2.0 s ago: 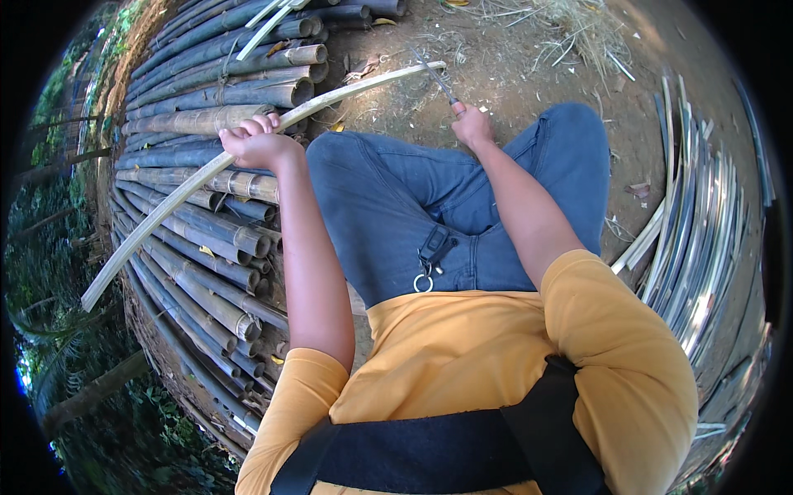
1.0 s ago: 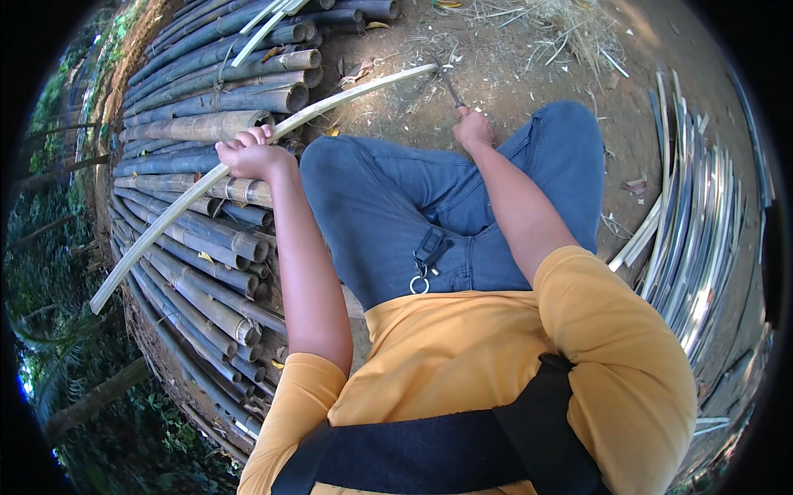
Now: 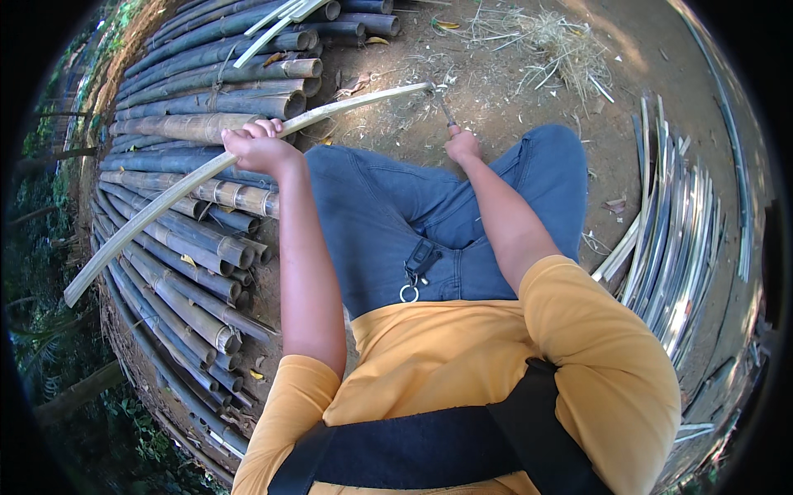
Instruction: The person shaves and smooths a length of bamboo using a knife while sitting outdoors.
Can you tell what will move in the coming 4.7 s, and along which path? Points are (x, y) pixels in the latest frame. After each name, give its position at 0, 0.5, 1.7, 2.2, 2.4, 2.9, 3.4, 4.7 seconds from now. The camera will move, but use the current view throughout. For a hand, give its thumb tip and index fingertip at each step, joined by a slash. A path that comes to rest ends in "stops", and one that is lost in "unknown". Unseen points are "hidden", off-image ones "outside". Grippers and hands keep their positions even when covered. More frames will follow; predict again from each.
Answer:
long pale bamboo strip: (290, 126) (286, 104) (319, 72) (303, 60) (313, 55) (311, 55) (298, 47) (283, 50)
knife with reddish wooden handle: (447, 114) (454, 112) hidden hidden hidden hidden hidden (522, 50)
left hand: (224, 137)/(249, 147) (222, 102)/(244, 117) (257, 46)/(271, 70) (248, 33)/(258, 56) (262, 24)/(272, 46) (261, 23)/(271, 49) (247, 20)/(257, 42) (244, 21)/(257, 39)
right hand: (448, 132)/(454, 139) (466, 125)/(476, 123) (465, 128)/(468, 119) (458, 120)/(462, 111) (467, 118)/(469, 111) (467, 113)/(468, 107) (460, 108)/(460, 102) (555, 54)/(556, 52)

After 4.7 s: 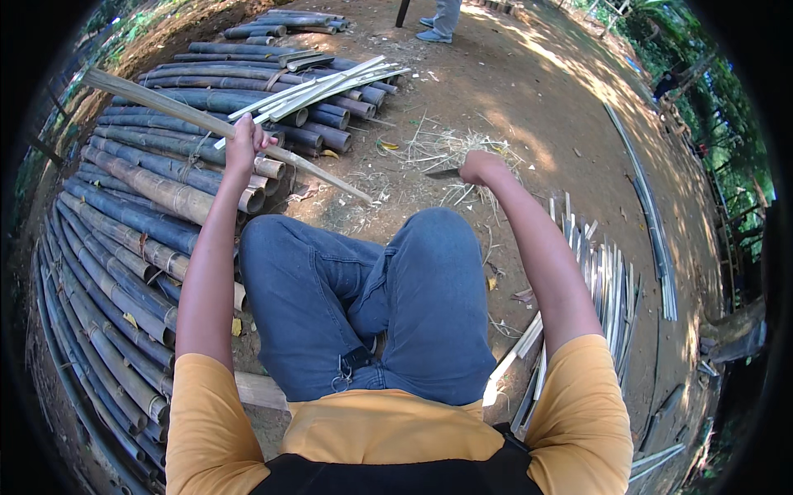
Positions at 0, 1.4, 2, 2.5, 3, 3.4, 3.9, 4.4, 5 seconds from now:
long pale bamboo strip: (270, 150) (270, 139) (288, 126) (286, 124) (284, 132) (292, 125) (314, 127) (312, 110) (299, 110)
knife with reddish wooden handle: (447, 173) (482, 219) hidden hidden (482, 213) (484, 217) (484, 222) (481, 217) (405, 192)
left hand: (250, 112)/(254, 133) (246, 102)/(245, 123) (273, 84)/(274, 105) (267, 83)/(270, 103) (266, 90)/(266, 109) (268, 79)/(268, 100) (292, 62)/(291, 84) (296, 54)/(294, 76) (275, 63)/(278, 84)
right hand: (473, 175)/(475, 173) (496, 221)/(501, 217) (498, 220)/(502, 223) (500, 219)/(504, 221) (502, 216)/(505, 219) (497, 215)/(502, 214) (497, 227)/(505, 229) (495, 218)/(503, 223) (415, 217)/(419, 218)

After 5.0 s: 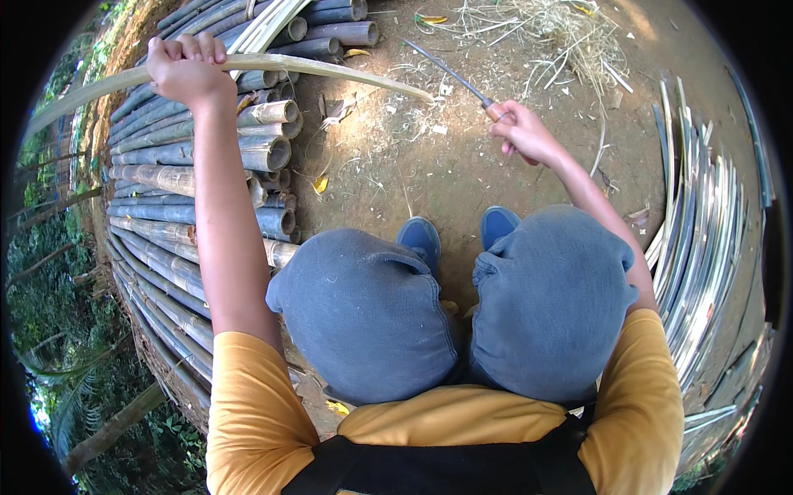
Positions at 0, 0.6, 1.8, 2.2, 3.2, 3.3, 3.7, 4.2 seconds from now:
long pale bamboo strip: (235, 62) (216, 106) (211, 111) stops
knife with reddish wooden handle: (471, 89) (424, 121) (435, 123) (414, 126) (415, 126) (436, 119) (436, 120) (442, 128)
left hand: (155, 44)/(177, 61) (140, 107)/(163, 118) (133, 117)/(162, 121) stops
right hand: (493, 124)/(498, 124) (449, 155)/(454, 150) (449, 161)/(453, 152) (434, 166)/(439, 155) (437, 162)/(442, 155) (442, 158)/(448, 152) (446, 159)/(450, 152) (448, 164)/(454, 159)

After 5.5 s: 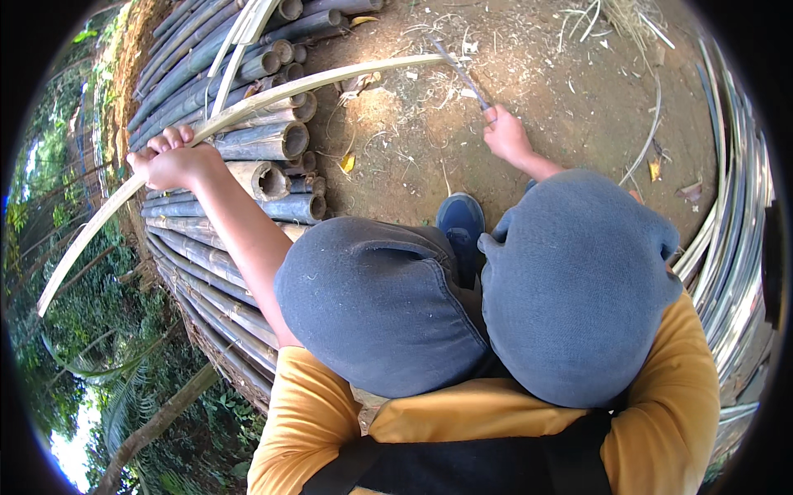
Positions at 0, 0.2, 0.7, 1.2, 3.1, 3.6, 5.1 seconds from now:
long pale bamboo strip: (203, 131) (203, 136) (204, 129) (205, 128) outside (229, 25) (204, 73)
knife with reddish wooden handle: (473, 88) (463, 89) (468, 86) (476, 88) (486, 57) (479, 74) (486, 93)
right hand: (487, 126)/(491, 119) (488, 130)/(493, 124) (491, 132)/(495, 125) (498, 132)/(502, 126) (505, 68)/(516, 81) (497, 107)/(502, 112) (499, 128)/(503, 126)

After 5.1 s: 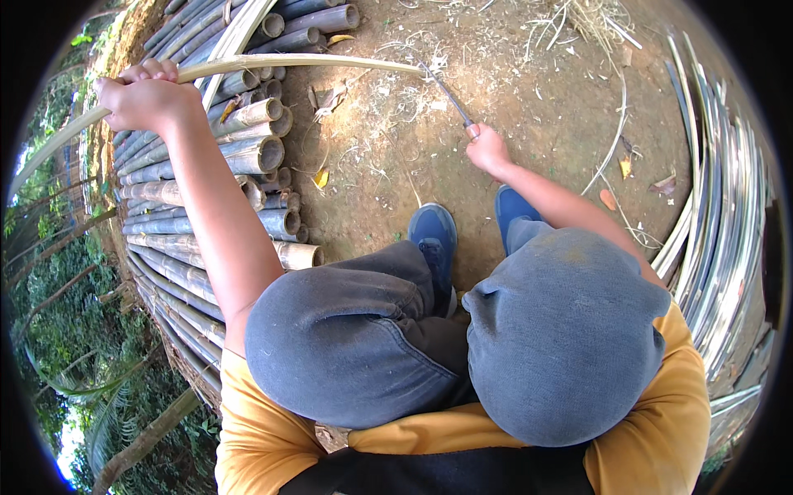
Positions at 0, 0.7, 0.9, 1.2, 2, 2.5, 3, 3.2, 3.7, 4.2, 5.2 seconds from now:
long pale bamboo strip: (188, 74) (189, 76) (185, 79) (184, 78) (181, 89) (185, 87) (190, 82) (193, 74) (194, 73) (194, 70) (183, 87)
knife with reddish wooden handle: (456, 104) (440, 93) (441, 92) (447, 95) (453, 99) (381, 67) (427, 98) (391, 94) (403, 78) (407, 86) (418, 102)
left hand: (105, 84)/(129, 90) (113, 86)/(129, 93) (107, 95)/(124, 98) (108, 94)/(127, 93) (110, 104)/(130, 106) (104, 102)/(134, 106) (98, 93)/(132, 95) (97, 86)/(132, 90) (98, 83)/(127, 90) (98, 84)/(133, 96) (105, 102)/(126, 105)
right hand: (469, 138)/(473, 136) (456, 136)/(459, 132) (453, 131)/(456, 126) (460, 134)/(463, 129) (468, 136)/(471, 131) (414, 110)/(419, 104) (427, 131)/(433, 125) (413, 139)/(419, 129) (427, 132)/(430, 124) (425, 133)/(430, 124) (426, 142)/(433, 133)

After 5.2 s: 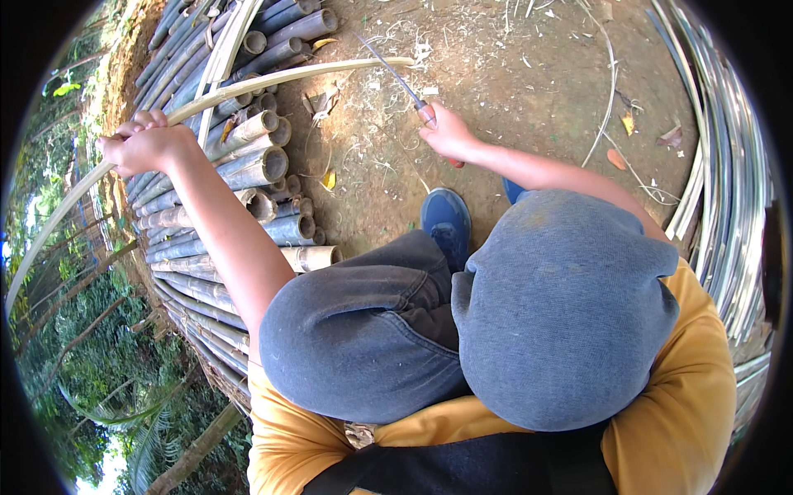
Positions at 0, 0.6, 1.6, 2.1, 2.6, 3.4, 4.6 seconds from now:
long pale bamboo strip: (176, 116) (178, 119) (176, 120) (174, 125) (174, 123) (175, 134) (176, 126)
knife with reddish wooden handle: (409, 92) (417, 84) (419, 78) (423, 78) (417, 83) (417, 80) (447, 78)
left hand: (105, 142)/(125, 142) (101, 147)/(126, 145) (99, 148)/(127, 148) (103, 153)/(128, 153) (106, 152)/(129, 150) (110, 165)/(131, 156) (106, 156)/(131, 148)
right hand: (424, 129)/(430, 119) (428, 115)/(430, 107) (436, 116)/(441, 108) (445, 115)/(448, 106) (439, 125)/(445, 117) (442, 111)/(440, 101) (460, 109)/(462, 109)

